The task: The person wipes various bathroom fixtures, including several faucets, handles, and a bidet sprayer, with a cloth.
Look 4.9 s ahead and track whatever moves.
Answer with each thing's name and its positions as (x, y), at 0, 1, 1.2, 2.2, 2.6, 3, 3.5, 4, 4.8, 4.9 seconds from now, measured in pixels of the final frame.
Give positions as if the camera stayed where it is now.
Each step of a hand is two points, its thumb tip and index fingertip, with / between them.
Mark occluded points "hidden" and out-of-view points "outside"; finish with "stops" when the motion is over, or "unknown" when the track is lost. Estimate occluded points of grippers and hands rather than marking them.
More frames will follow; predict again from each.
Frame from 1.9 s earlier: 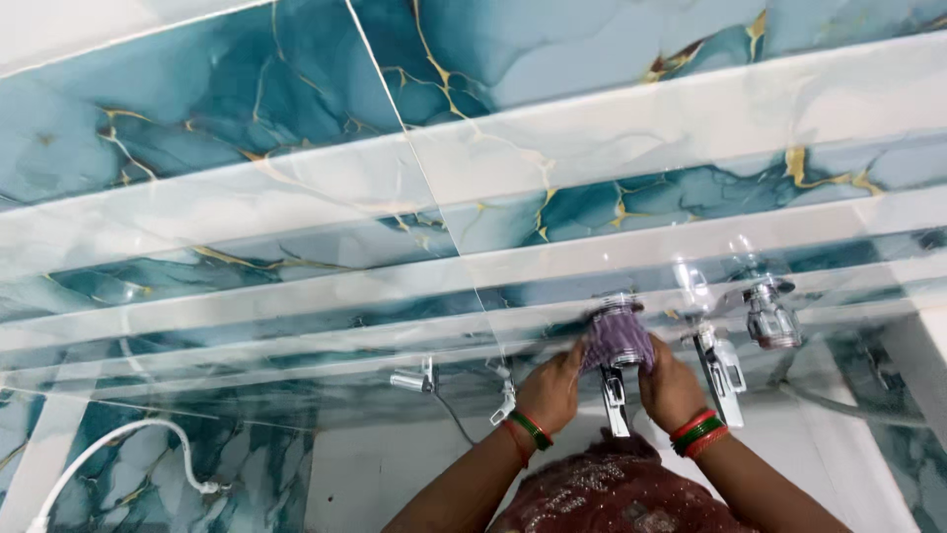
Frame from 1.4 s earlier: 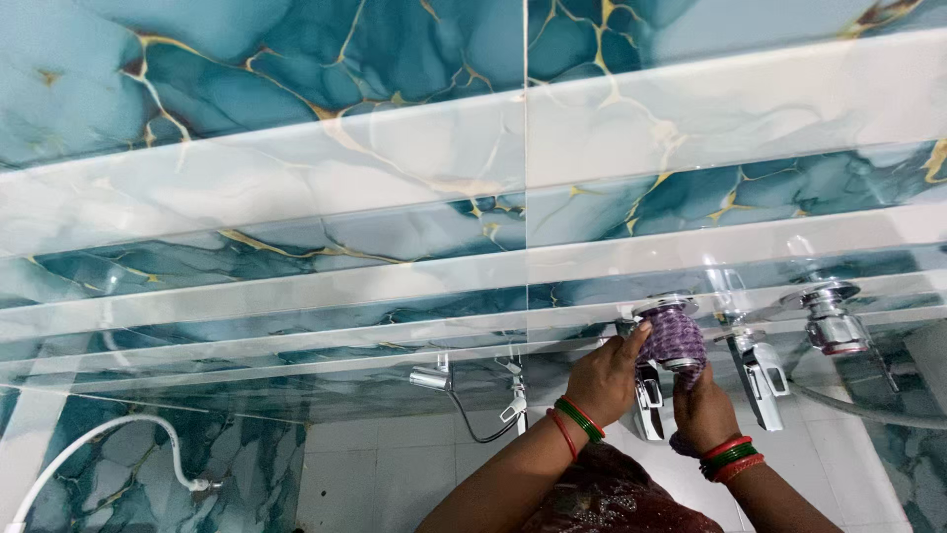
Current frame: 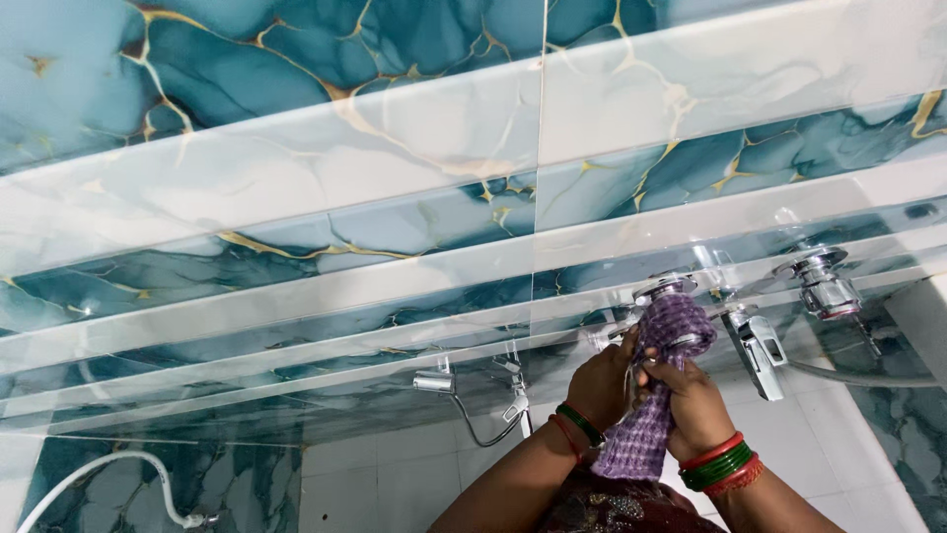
purple checkered cloth: (661, 363) (669, 323) (671, 324) (664, 322) (648, 322) (646, 313) (654, 320) (646, 322) (660, 310) (671, 309)
left hand: (628, 380)/(631, 325) (638, 343)/(646, 302) (642, 345)/(639, 309) (624, 340)/(648, 303) (598, 368)/(606, 333) (618, 346)/(614, 309) (608, 385)/(607, 348) (611, 375)/(603, 343) (639, 337)/(619, 325) (645, 331)/(627, 320)
right hand: (652, 363)/(648, 358) (672, 356)/(676, 349) (676, 373)/(688, 362) (658, 376)/(666, 370) (658, 329)/(674, 302) (657, 361)/(665, 361) (677, 353)/(688, 332) (658, 347)/(671, 338) (726, 375)/(727, 362) (754, 365)/(750, 357)

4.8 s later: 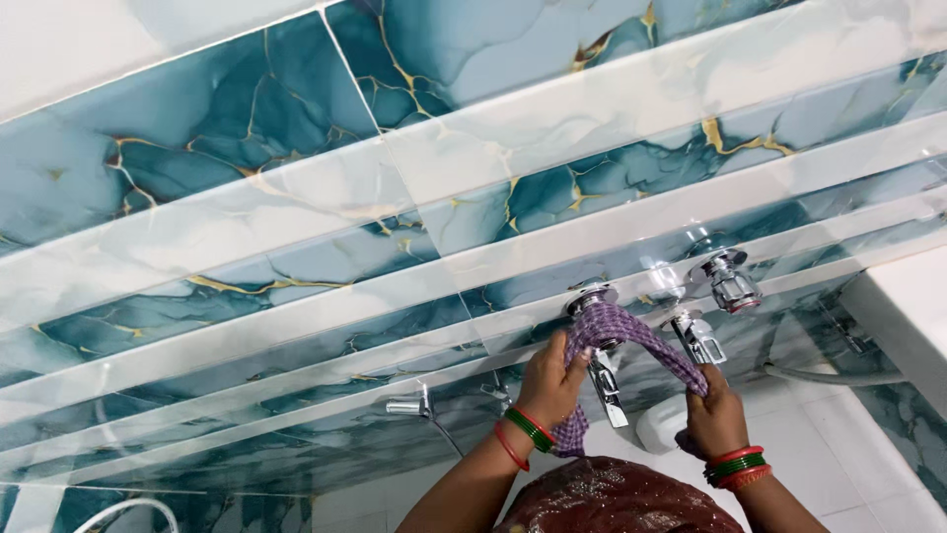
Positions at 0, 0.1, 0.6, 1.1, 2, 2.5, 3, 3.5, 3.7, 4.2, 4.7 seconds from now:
purple checkered cloth: (617, 326) (625, 324) (742, 280) (678, 273) (670, 274) (654, 278) (659, 277) (654, 280) (663, 271) (672, 288) (681, 289)
left hand: (589, 349)/(575, 341) (590, 343)/(577, 335) (691, 298)/(680, 279) (667, 298)/(660, 279) (666, 299)/(657, 279) (632, 353)/(616, 325) (653, 311)/(645, 294) (640, 348)/(620, 315) (664, 300)/(661, 260) (630, 353)/(643, 315) (649, 310)/(676, 269)
right hand: (692, 383)/(692, 371) (716, 372)/(713, 364) (827, 292)/(822, 285) (694, 323)/(687, 316) (697, 331)/(689, 310) (691, 302)/(686, 281) (694, 332)/(687, 307) (687, 316)/(685, 289) (697, 336)/(689, 306) (699, 307)/(697, 288) (689, 353)/(692, 354)

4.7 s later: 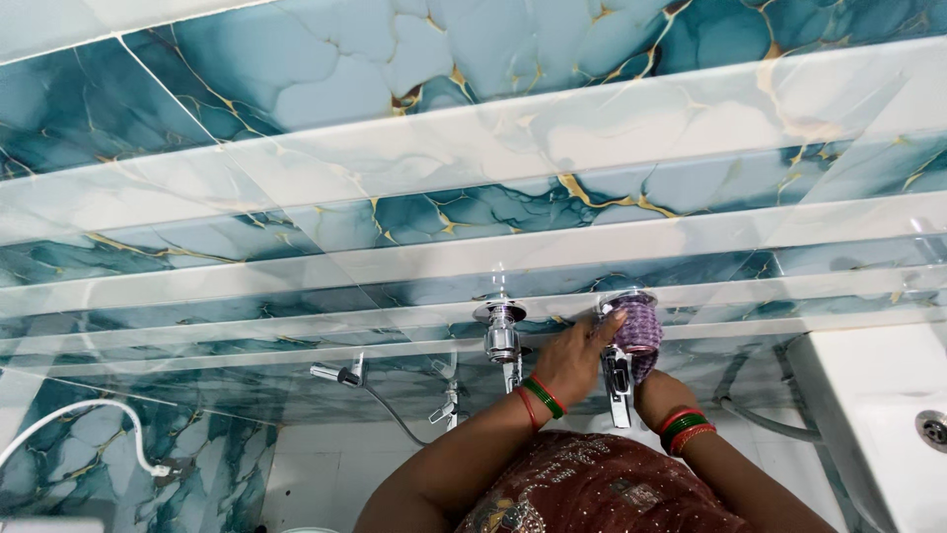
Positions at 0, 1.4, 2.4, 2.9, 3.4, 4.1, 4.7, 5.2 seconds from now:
purple checkered cloth: (638, 327) (624, 340) (624, 337) (657, 346) (647, 378) (620, 353) (627, 349) (644, 374)
left hand: (591, 345)/(615, 312) (582, 369)/(596, 319) (581, 384)/(589, 325) (631, 409)/(666, 380) (595, 387)/(609, 376) (594, 360)/(599, 336) (569, 346)/(560, 354) (584, 374)/(582, 361)
right hand: (641, 390)/(647, 391) (637, 383)/(642, 387) (640, 381)/(647, 369) (645, 381)/(675, 348) (676, 384)/(673, 367) (650, 386)/(654, 385) (658, 348)/(667, 371) (673, 409)/(677, 435)

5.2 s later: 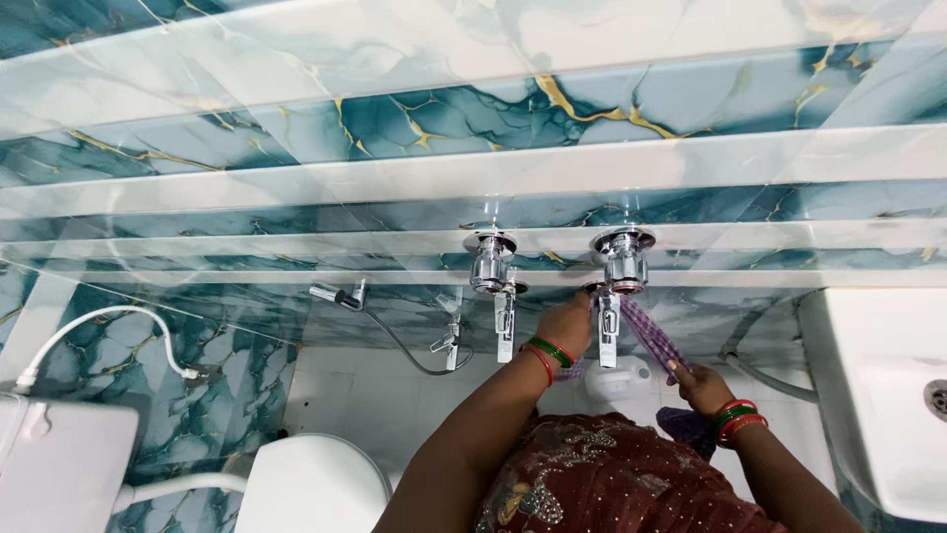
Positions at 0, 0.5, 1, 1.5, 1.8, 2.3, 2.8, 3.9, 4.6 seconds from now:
purple checkered cloth: (644, 326) (589, 312) (596, 305) (632, 332) (621, 322) (609, 310) (631, 317) (601, 308) (627, 309)
left hand: (582, 320)/(581, 308) (562, 386)/(554, 368) (554, 380)/(554, 355) (585, 336)/(581, 324) (569, 374)/(564, 361) (570, 384)/(563, 371) (578, 344)/(569, 326) (556, 362)/(546, 349) (570, 352)/(568, 334)
right hand: (669, 363)/(670, 389) (632, 332)/(635, 316) (642, 353)/(640, 350) (646, 426)/(639, 421) (656, 389)/(650, 383) (649, 356)/(649, 353) (674, 398)/(672, 392) (649, 390)/(642, 365) (679, 385)/(676, 372)

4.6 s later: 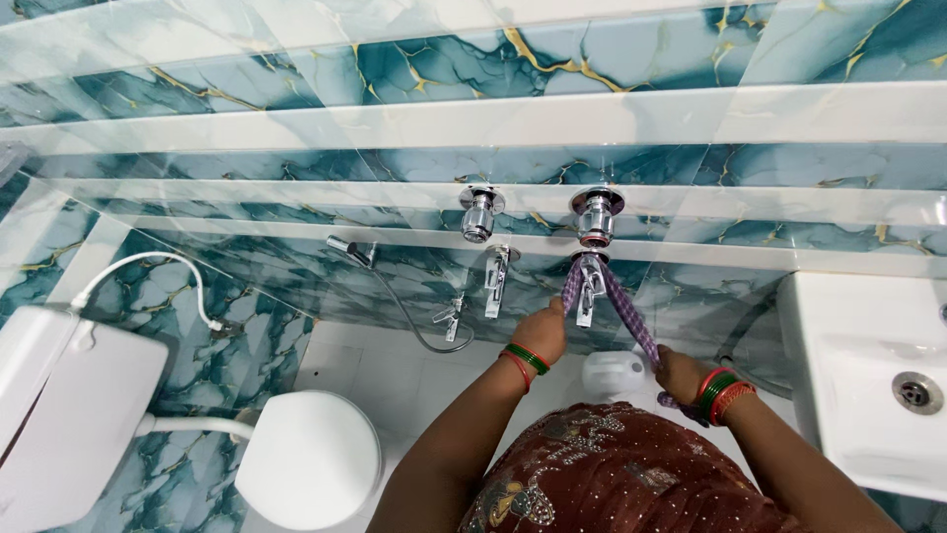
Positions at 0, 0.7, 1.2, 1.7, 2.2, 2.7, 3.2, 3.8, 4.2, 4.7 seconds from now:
purple checkered cloth: (613, 293) (582, 286) (617, 302) (585, 283) (578, 282) (612, 290) (599, 287) (585, 281) (616, 291) (600, 286)
left hand: (554, 324)/(554, 309) (545, 365)/(541, 353) (560, 319)/(558, 300) (558, 362)/(551, 348) (528, 358)/(523, 342) (562, 326)/(557, 311) (569, 364)/(566, 345) (542, 347)/(540, 335) (575, 321)/(569, 305) (571, 347)/(566, 332)
right hand: (658, 370)/(658, 360) (622, 338)/(627, 331) (645, 399)/(643, 381) (652, 332)/(655, 321) (635, 332)/(634, 313) (646, 389)/(638, 372) (647, 358)/(650, 340) (632, 359)/(634, 334) (653, 398)/(650, 378) (649, 364)/(651, 351)

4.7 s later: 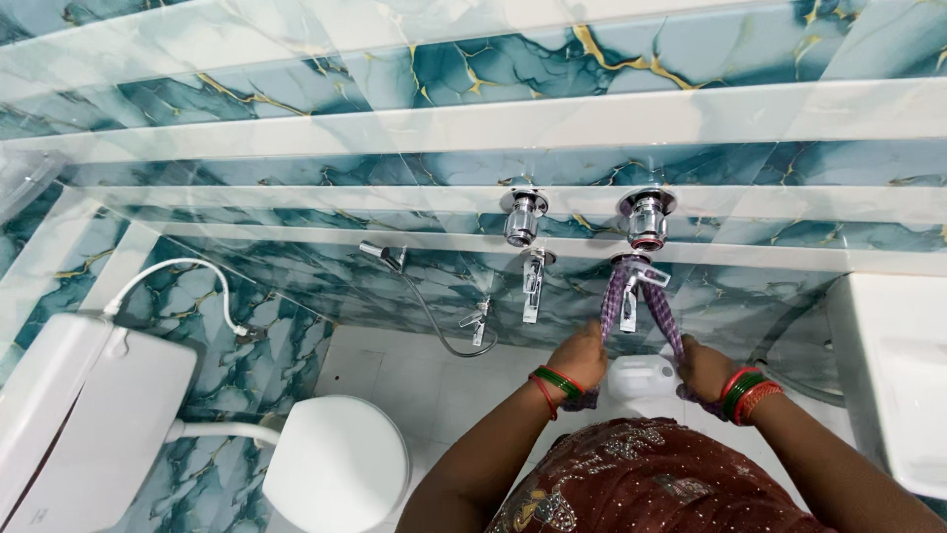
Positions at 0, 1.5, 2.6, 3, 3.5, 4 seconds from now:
purple checkered cloth: (627, 287) (644, 295) (625, 310) (628, 295) (615, 308) (627, 299)
left hand: (600, 350)/(594, 335) (599, 326)/(599, 312) (597, 374)/(606, 317) (605, 356)/(605, 320) (593, 328)/(601, 316) (616, 309)/(613, 292)
right hand: (680, 366)/(681, 353) (662, 357)/(659, 324) (630, 367)/(635, 338) (627, 355)/(636, 333) (653, 347)/(654, 313) (637, 317)/(637, 305)

